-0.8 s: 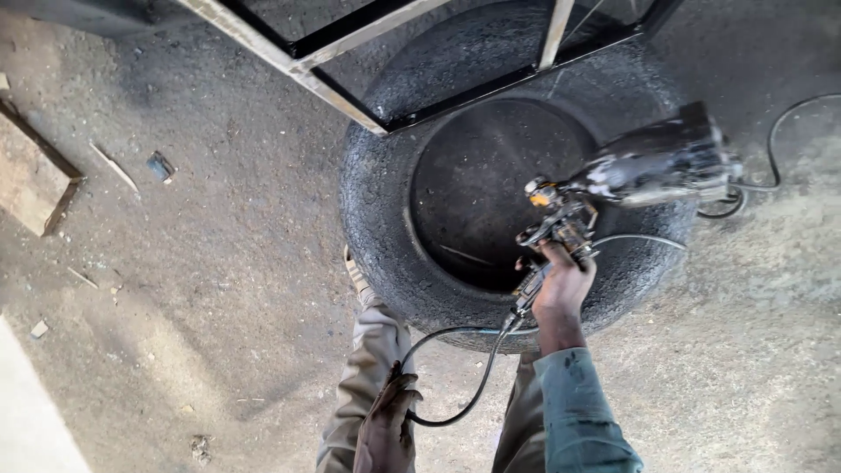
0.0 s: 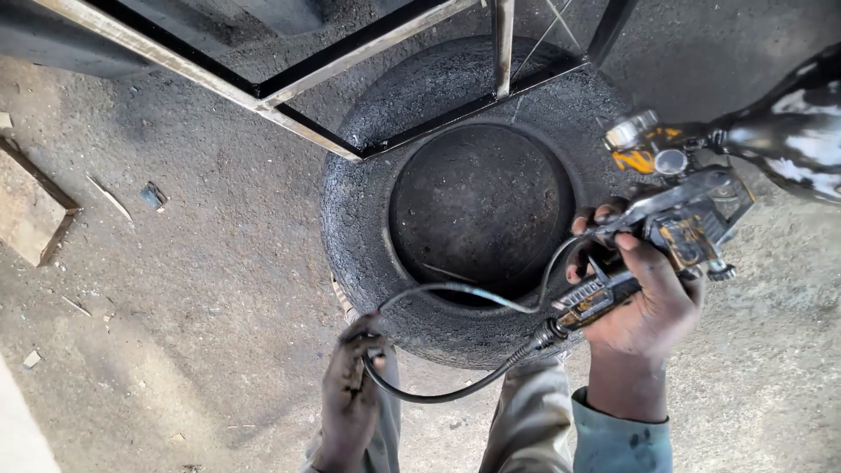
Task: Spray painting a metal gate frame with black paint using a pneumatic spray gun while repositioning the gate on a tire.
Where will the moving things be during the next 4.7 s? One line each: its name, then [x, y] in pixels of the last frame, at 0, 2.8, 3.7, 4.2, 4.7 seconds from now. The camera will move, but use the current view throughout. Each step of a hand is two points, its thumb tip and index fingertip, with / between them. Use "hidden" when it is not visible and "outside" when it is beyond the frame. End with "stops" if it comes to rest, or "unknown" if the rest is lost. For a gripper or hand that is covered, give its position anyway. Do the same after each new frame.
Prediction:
spray gun with paint cup: [703, 191] hidden [623, 171] [650, 155] [681, 151]
grey air hose: [388, 348] [577, 236] [460, 244] [444, 258] [446, 269]
left hand: [369, 368]/[383, 338] [583, 241]/[569, 228] [486, 272]/[484, 239] [475, 288]/[475, 264] [472, 305]/[478, 271]

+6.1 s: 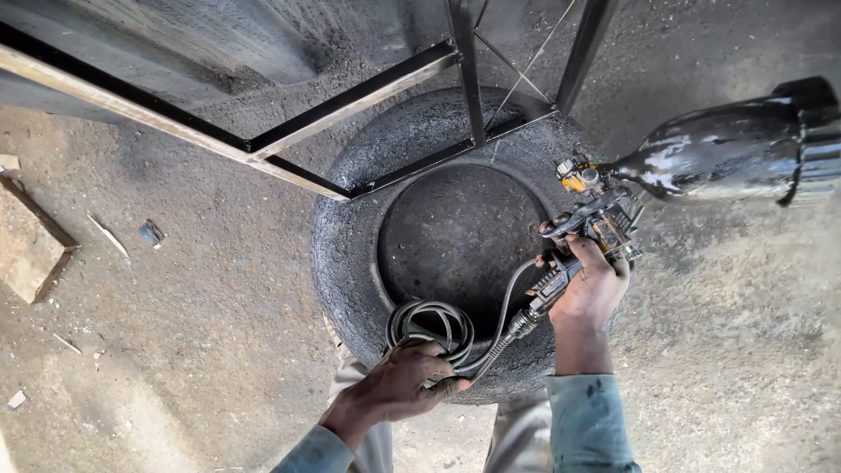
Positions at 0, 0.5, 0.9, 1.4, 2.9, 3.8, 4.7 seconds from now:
spray gun with paint cup: [615, 200] [620, 195] [634, 184] [662, 168] [631, 166] [726, 95] outside
grey air hose: [431, 331] [436, 313] [437, 317] [433, 308] [435, 324] [479, 320] [445, 351]
left hand: [466, 385]/[454, 377] [471, 392]/[461, 364] [465, 419]/[462, 369] [458, 388]/[455, 358] [459, 376]/[456, 344] [501, 362]/[490, 337] [473, 385]/[462, 345]
right hand: [566, 238]/[570, 233] [572, 232]/[583, 227] [578, 231]/[571, 218] [607, 210]/[604, 200] [584, 227]/[575, 210] [658, 187]/[643, 169] [779, 175]/[770, 92]

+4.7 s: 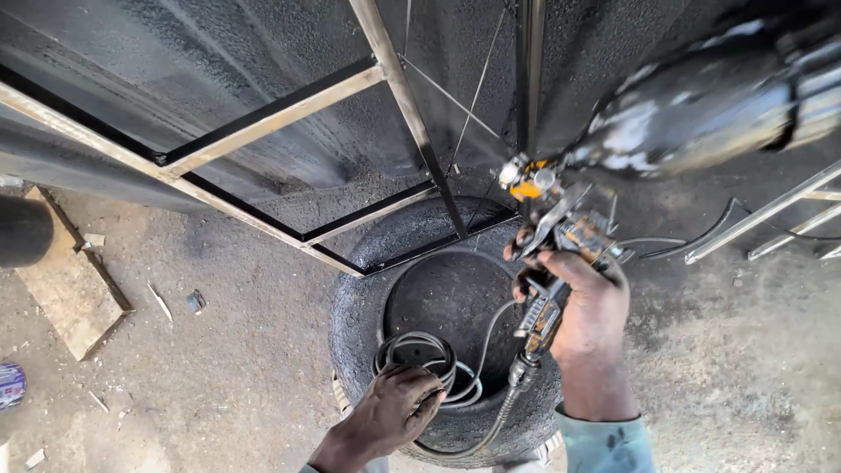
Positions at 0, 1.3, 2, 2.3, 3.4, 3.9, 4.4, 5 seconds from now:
spray gun with paint cup: [578, 191] [536, 168] outside [555, 89] hidden hidden hidden hidden
grey air hose: [418, 361] [304, 412] outside [285, 434] outside [268, 467] outside [236, 418]
left hand: [442, 402]/[439, 380] outside/[357, 448] outside outside/[346, 453] outside/[343, 417] outside/[376, 423] outside/[344, 433] outside/[343, 427]
right hand: [543, 260]/[541, 227] [478, 294]/[494, 259] [487, 116]/[640, 155] [496, 221]/[564, 222] outside unknown

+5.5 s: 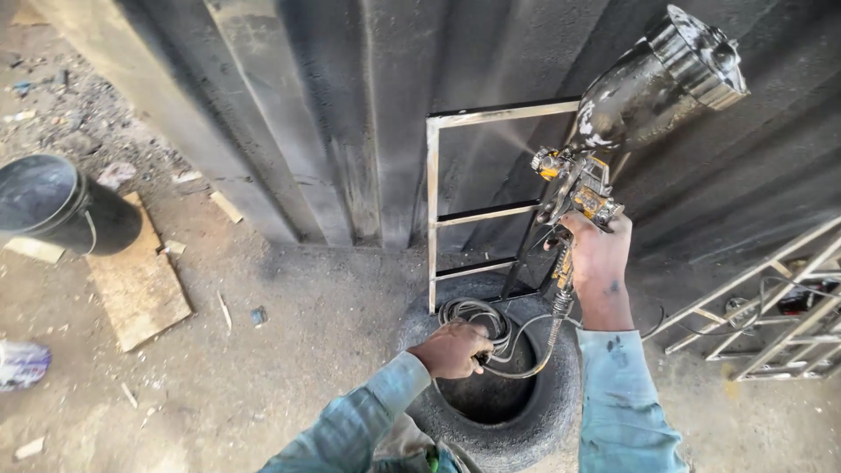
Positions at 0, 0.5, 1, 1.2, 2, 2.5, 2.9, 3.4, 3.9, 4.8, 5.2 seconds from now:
spray gun with paint cup: [587, 160] [579, 160] [661, 169] [658, 170] [575, 182] [500, 256] [476, 276] [509, 249] [447, 270] [492, 249] [546, 262]
grey air hose: [476, 326] [469, 350] [455, 322] [455, 317] [426, 315] [398, 329] [402, 329] [404, 321] [392, 326] [403, 321] [401, 321]
left hand: [483, 371]/[482, 361] [480, 392]/[483, 375] [463, 362]/[475, 342] [460, 359]/[472, 345] [426, 358]/[433, 348] [397, 379]/[406, 371] [400, 369]/[405, 372] [405, 377]/[410, 369] [396, 374]/[402, 374] [397, 381]/[401, 371] [399, 372]/[404, 366]
right hand: [600, 212]/[569, 212] [554, 214]/[579, 203] [631, 220]/[628, 205] [619, 224]/[619, 221] [544, 269]/[548, 267] [470, 314]/[476, 311] [454, 322]/[463, 320] [462, 290]/[499, 286] [431, 316]/[434, 308] [461, 278]/[466, 282] [516, 288]/[521, 282]

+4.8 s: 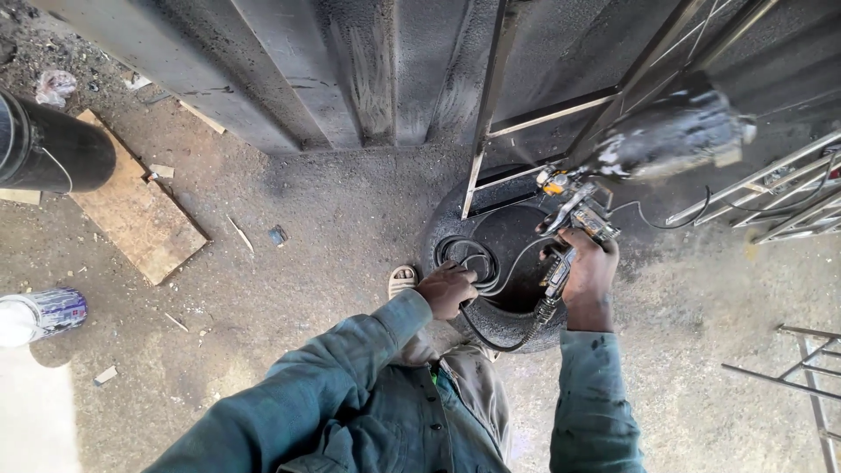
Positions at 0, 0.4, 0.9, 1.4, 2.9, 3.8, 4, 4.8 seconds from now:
spray gun with paint cup: [594, 187] [652, 188] [634, 196] [606, 202] [679, 203] [649, 189] [619, 211] [618, 202]
grey air hose: [467, 264] [462, 261] [458, 245] [458, 261] [472, 257] [499, 274] [488, 278] [460, 253]
left hand: [457, 314]/[461, 304] [460, 307]/[464, 300] [451, 295]/[457, 282] [440, 306]/[449, 297] [452, 302]/[458, 294] [463, 317]/[473, 306] [458, 319]/[470, 311] [451, 295]/[458, 293]
right hand: [553, 225]/[557, 228] [609, 223]/[613, 213] [588, 225]/[597, 215] [561, 237]/[567, 233] [630, 219]/[639, 214] [604, 223]/[605, 222] [579, 235]/[583, 238] [576, 239]/[582, 235]

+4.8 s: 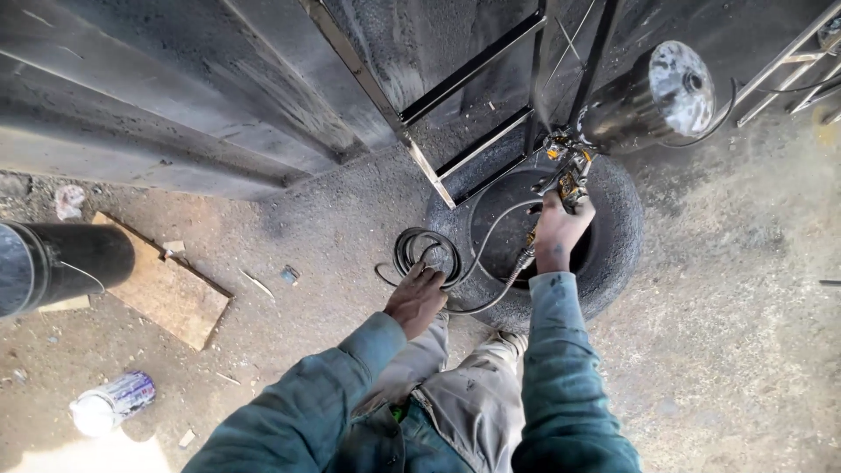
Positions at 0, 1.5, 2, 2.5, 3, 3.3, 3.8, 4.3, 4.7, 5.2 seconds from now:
spray gun with paint cup: [585, 147] [522, 201] [576, 181] [587, 175] [525, 203] [525, 204] [521, 204] [511, 229] [505, 238] [502, 237]
grey air hose: [427, 258] [436, 278] [446, 277] [447, 270] [447, 292] [457, 299] [437, 272] [430, 282] [432, 290] [434, 298]
left hand: [438, 302]/[445, 297] [440, 318]/[465, 301] [452, 319]/[476, 294] [453, 306]/[477, 284] [458, 323]/[475, 303] [456, 337]/[483, 310] [453, 318]/[470, 300] [435, 313]/[451, 298] [443, 312]/[448, 306] [453, 330]/[454, 321]
right hand: [548, 205]/[554, 199] [507, 249]/[513, 246] [548, 206]/[553, 202] [554, 205]/[562, 198] [530, 243]/[530, 241] [530, 246]/[509, 246] [496, 245]/[512, 228] [489, 264]/[496, 260] [485, 263]/[502, 266] [483, 264]/[494, 263]

